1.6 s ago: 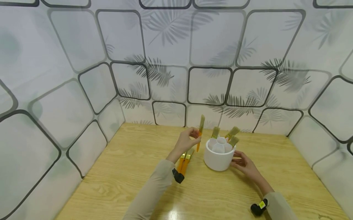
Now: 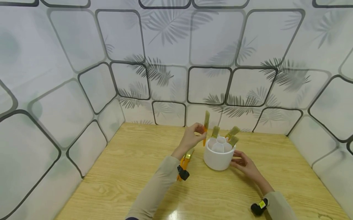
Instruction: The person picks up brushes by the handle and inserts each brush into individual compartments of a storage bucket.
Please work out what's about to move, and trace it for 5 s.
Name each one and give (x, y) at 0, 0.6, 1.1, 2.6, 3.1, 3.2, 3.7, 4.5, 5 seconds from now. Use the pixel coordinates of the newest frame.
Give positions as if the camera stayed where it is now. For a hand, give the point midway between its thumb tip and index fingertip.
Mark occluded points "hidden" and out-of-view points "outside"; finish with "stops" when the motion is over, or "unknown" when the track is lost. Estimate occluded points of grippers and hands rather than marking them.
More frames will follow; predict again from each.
orange-handled paintbrush: (206, 128) (208, 129) (210, 129) (213, 134) (211, 141) stops
left hand: (206, 132) (208, 132) (210, 131) (212, 137) (210, 137) (209, 137) (206, 137) (202, 139) (199, 139)

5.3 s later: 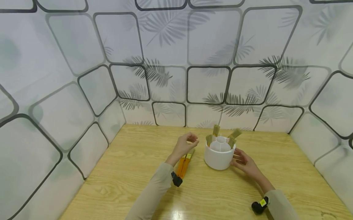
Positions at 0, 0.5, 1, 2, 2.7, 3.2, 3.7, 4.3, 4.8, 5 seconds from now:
left hand: (197, 140) (194, 142) (192, 144) (188, 149) (186, 153) (185, 155) (183, 156) stops

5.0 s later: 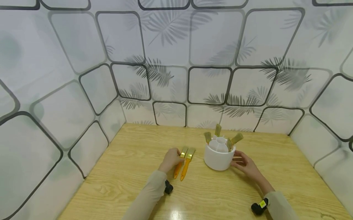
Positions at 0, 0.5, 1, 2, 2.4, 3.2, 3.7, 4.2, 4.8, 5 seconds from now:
orange-handled paintbrush: (180, 163) (180, 163) (179, 163) (180, 159) (181, 157) (184, 153) (186, 151) (187, 148) (189, 146) (189, 146)
left hand: (182, 158) (180, 159) (180, 159) (182, 155) (183, 153) (186, 149) (188, 148) (188, 145) (190, 143) (190, 143)

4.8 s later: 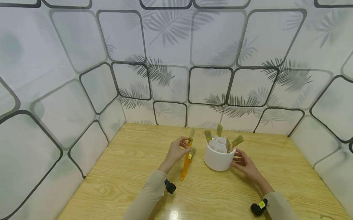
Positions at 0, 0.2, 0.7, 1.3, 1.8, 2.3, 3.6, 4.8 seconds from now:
orange-handled paintbrush: (189, 146) (190, 146) (192, 144) (195, 143) (197, 141) (199, 139) (205, 134) (210, 129)
left hand: (190, 143) (191, 143) (192, 142) (196, 141) (198, 139) (200, 137) (205, 133) (210, 128)

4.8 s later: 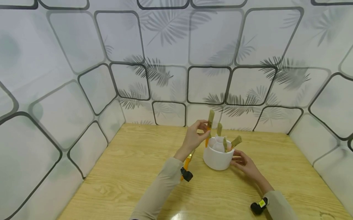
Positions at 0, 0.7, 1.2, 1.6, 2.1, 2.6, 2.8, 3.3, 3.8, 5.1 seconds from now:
orange-handled paintbrush: (209, 128) (211, 126) (211, 126) (213, 127) (214, 130) (215, 131) (215, 132) (215, 133) (214, 134) (213, 140)
left hand: (209, 127) (210, 125) (211, 125) (212, 126) (214, 128) (215, 131) (215, 132) (214, 133) (213, 134) (209, 136)

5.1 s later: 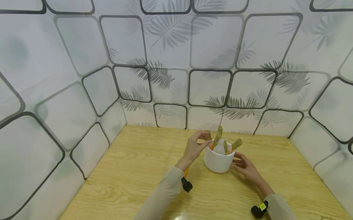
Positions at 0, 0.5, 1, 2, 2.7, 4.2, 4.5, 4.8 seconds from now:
left hand: (210, 137) (205, 139) (200, 139) (196, 144) (192, 150) (189, 162) stops

